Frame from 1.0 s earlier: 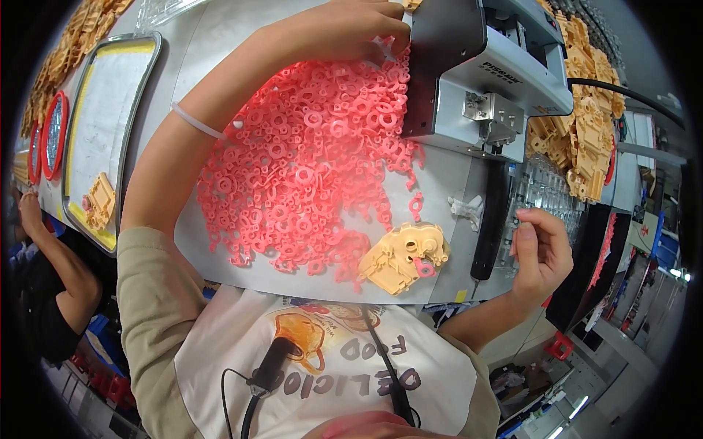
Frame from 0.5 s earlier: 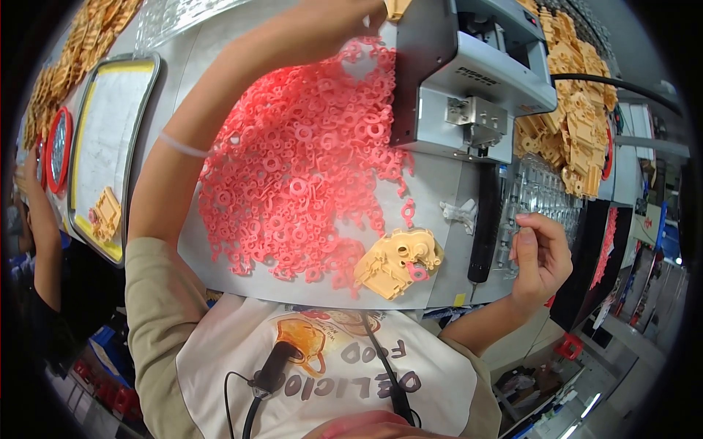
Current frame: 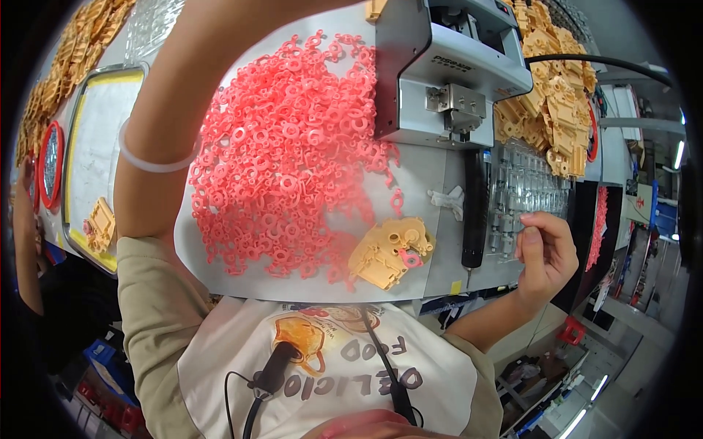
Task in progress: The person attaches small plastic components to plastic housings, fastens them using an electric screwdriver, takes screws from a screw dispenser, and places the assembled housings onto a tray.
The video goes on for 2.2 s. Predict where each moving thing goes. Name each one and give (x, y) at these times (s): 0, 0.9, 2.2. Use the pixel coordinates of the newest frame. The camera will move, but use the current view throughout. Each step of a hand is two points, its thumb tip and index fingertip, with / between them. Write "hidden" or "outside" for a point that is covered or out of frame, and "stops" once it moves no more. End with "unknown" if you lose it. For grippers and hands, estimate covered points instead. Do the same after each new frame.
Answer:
left hand: outside (245, 82)/(240, 63) (246, 110)/(248, 86)

